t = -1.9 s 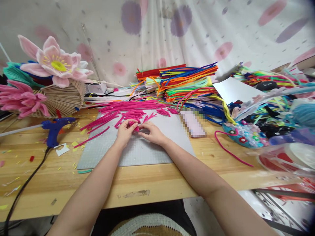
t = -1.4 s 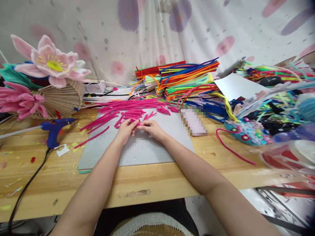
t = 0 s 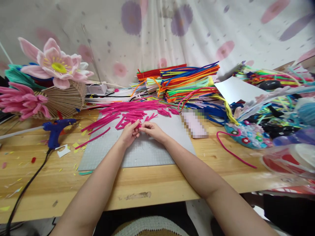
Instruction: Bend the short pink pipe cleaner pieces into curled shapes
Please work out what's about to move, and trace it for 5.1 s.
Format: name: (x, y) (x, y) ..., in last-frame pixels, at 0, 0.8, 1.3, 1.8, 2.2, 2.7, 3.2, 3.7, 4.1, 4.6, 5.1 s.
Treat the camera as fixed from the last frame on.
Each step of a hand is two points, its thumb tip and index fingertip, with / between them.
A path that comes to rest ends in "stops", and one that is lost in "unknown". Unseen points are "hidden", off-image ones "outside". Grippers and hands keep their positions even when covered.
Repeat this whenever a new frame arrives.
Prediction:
left hand: (141, 120)/(139, 126) (146, 125)/(141, 127) (140, 122)/(138, 122) (139, 123)/(136, 123) (139, 122)/(137, 123) (139, 121)/(137, 122) (138, 120)/(136, 123) (138, 120)/(134, 124) (140, 122)/(135, 125) (139, 121)/(136, 125) (136, 121)/(135, 121)

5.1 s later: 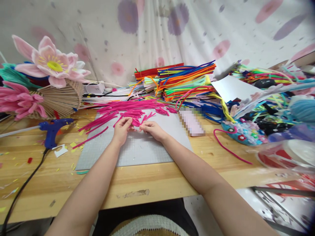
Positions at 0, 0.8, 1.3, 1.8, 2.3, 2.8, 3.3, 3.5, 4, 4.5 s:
short pink pipe cleaner piece: (135, 128) (135, 128) (163, 113) stops
left hand: (133, 119)/(133, 120) (134, 119)/(133, 121) (129, 118)/(127, 122) (128, 118)/(126, 122) (128, 119)/(126, 122) (130, 120)/(129, 121) (134, 123)/(135, 122) (134, 122)/(134, 122) (137, 125)/(136, 126) (140, 128)/(134, 132)
right hand: (139, 126)/(139, 132) (139, 127)/(140, 132) (165, 118)/(164, 114) (200, 132)/(206, 122) (197, 130)/(205, 121) (188, 131)/(202, 116) (149, 131)/(150, 128) (137, 133)/(140, 134) (140, 132)/(143, 133) (138, 125)/(142, 125)

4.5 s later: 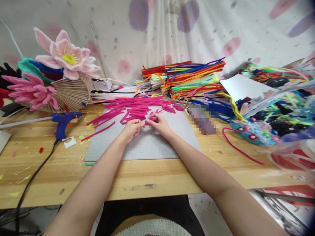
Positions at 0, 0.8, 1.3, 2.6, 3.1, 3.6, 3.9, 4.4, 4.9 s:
short pink pipe cleaner piece: (147, 121) (149, 121) (149, 118) (145, 124) (145, 126) (145, 124) (168, 109) (168, 111) (158, 118)
left hand: (147, 122)/(141, 126) (152, 117)/(146, 124) (147, 116)/(143, 121) (148, 118)/(145, 122) (152, 119)/(149, 122) (143, 116)/(142, 124) (139, 117)/(142, 115) (136, 116)/(140, 116) (144, 119)/(143, 124)
right hand: (146, 120)/(149, 120) (147, 114)/(150, 122) (154, 110)/(153, 118) (146, 126)/(146, 127) (145, 128)/(146, 130) (145, 127)/(145, 126) (167, 112)/(166, 112) (170, 112)/(169, 110) (158, 122)/(159, 122)

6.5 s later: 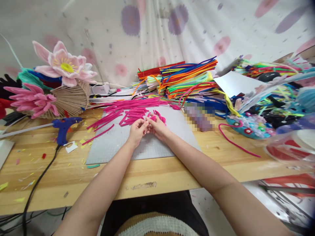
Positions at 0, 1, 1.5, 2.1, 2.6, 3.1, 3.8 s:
short pink pipe cleaner piece: (149, 123) (159, 116) (153, 128) (154, 126) (154, 125) (154, 125) (148, 119)
curled pink pipe cleaner petal: hidden hidden hidden (165, 106) (166, 111) (172, 107) (166, 109)
left hand: (149, 121)/(145, 126) (148, 122)/(147, 124) (154, 127)/(150, 132) (153, 124)/(148, 129) (144, 119)/(142, 126) (142, 119)/(140, 126) (147, 120)/(146, 125)
right hand: (145, 116)/(147, 116) (162, 116)/(163, 119) (150, 133)/(153, 135) (153, 130)/(154, 130) (163, 115)/(165, 112) (175, 108)/(175, 106) (151, 121)/(151, 119)

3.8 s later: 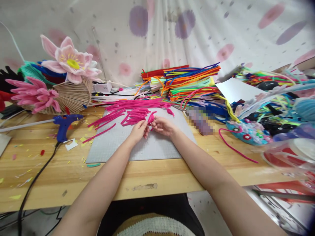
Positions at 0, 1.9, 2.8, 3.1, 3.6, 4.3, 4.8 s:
long pink pipe cleaner: (99, 134) (99, 134) (111, 123) (121, 122) stops
short pink pipe cleaner piece: (151, 120) (168, 112) hidden hidden hidden hidden hidden
short pink pipe cleaner piece: (149, 119) (149, 119) (149, 119) (146, 123) (145, 122) (146, 126) (145, 127)
left hand: (150, 121)/(149, 126) (133, 116)/(134, 120) (114, 124)/(112, 125) (145, 124)/(145, 124) (135, 118)/(139, 119) (151, 124)/(153, 127) (143, 118)/(150, 118)
right hand: (154, 123)/(153, 121) (169, 111)/(171, 108) (156, 120)/(153, 115) (148, 124)/(148, 125) (147, 124)/(149, 128) (143, 132)/(147, 136) (143, 132)/(147, 135)

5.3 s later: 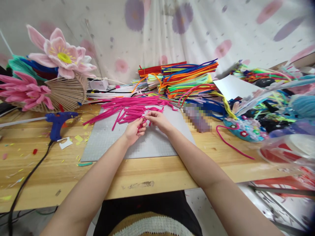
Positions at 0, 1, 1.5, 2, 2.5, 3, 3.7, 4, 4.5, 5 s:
short pink pipe cleaner piece: (142, 123) (147, 119) (146, 119) (147, 119) (148, 119) (148, 119) (148, 119) (148, 120) (149, 117) (149, 117)
left hand: (145, 118)/(146, 120) (147, 120)/(151, 124) (148, 123)/(152, 125) (149, 122)/(153, 127) (149, 120)/(150, 128) (150, 121)/(152, 128) (151, 122)/(150, 128) (148, 118)/(152, 124) (148, 121)/(151, 122) (149, 121)/(149, 123)
right hand: (143, 117)/(147, 118) (147, 111)/(150, 114) (147, 112)/(144, 115) (148, 113)/(146, 113) (148, 111)/(146, 114) (148, 111)/(146, 114) (149, 112)/(146, 115) (149, 112)/(148, 114) (151, 110)/(150, 112) (151, 115)/(152, 116)

